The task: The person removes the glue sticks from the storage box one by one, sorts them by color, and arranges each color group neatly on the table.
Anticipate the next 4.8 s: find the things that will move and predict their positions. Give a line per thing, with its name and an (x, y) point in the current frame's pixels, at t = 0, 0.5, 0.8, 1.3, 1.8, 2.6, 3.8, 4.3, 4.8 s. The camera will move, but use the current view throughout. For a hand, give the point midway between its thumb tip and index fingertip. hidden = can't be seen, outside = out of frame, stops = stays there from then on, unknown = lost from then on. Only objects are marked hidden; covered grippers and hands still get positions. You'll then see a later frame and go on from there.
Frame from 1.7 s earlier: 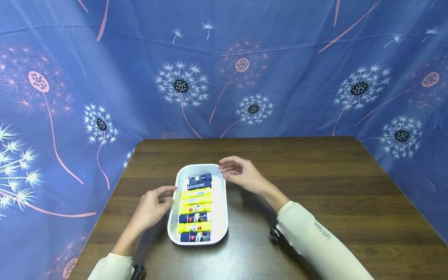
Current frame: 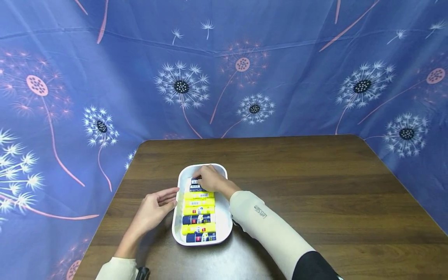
blue glue stick: (199, 181) (224, 157) (241, 162) (242, 172) stops
blue glue stick: (199, 188) (199, 188) (199, 188) (199, 188) (199, 188) (199, 188) (199, 186) (199, 187) (206, 174)
right hand: (196, 179) (226, 151) (246, 157) (246, 168) (246, 168) (233, 151) (201, 186) (199, 187) (206, 171)

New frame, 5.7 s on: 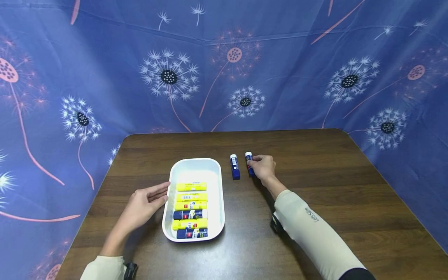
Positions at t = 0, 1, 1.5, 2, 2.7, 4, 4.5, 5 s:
yellow glue stick: (191, 187) (191, 187) (191, 187) (191, 187) (191, 186) (223, 175) (240, 200) (237, 206)
right hand: (254, 160) (253, 161) (252, 143) (203, 169) (190, 185) (224, 172) (243, 197) (240, 204)

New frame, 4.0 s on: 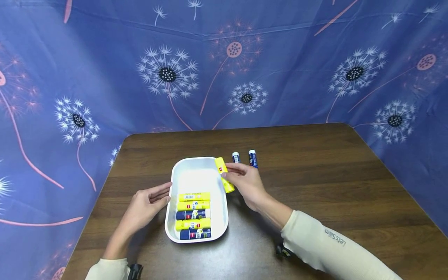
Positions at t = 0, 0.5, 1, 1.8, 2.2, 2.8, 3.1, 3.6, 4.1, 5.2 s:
yellow glue stick: (225, 175) (243, 201) (240, 208) (241, 215) (234, 222) stops
yellow glue stick: (195, 197) (195, 197) (195, 197) (195, 197) (195, 197) (195, 197) (195, 197) (192, 198) (190, 190) (257, 207)
right hand: (226, 171) (247, 196) (244, 203) (247, 201) (243, 168) (197, 185) (194, 194) (191, 200) (189, 191) (260, 199)

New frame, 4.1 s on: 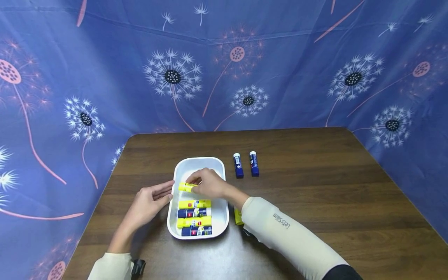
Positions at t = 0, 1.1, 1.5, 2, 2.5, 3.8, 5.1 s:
yellow glue stick: (193, 188) (259, 204) (257, 206) (258, 210) (249, 205) stops
yellow glue stick: (195, 204) (195, 204) (195, 204) (195, 204) (195, 204) (194, 204) (204, 185)
right hand: (192, 189) (261, 199) (259, 200) (258, 202) (264, 192) (195, 203) (204, 183)

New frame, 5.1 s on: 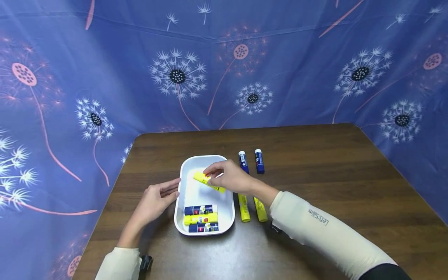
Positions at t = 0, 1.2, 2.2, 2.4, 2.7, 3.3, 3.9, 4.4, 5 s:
yellow glue stick: (209, 182) (270, 192) (272, 198) (271, 197) (278, 193) stops
right hand: (209, 180) (276, 186) (281, 195) (281, 194) (285, 176) (225, 172) (196, 201) (197, 211) (197, 210)

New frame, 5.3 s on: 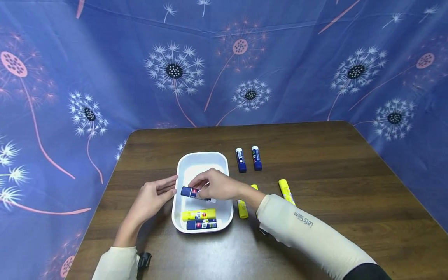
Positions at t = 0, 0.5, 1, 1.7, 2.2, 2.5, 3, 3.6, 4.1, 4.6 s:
blue glue stick: (197, 194) (249, 146) (275, 154) (273, 157) (265, 156) stops
yellow glue stick: (199, 215) (199, 215) (199, 215) (199, 215) (199, 215) (199, 215) (199, 215) (199, 215) (198, 214) (197, 201)
right hand: (197, 193) (251, 141) (278, 148) (278, 151) (274, 131) (238, 144) (203, 185) (195, 210) (195, 217) (194, 202)

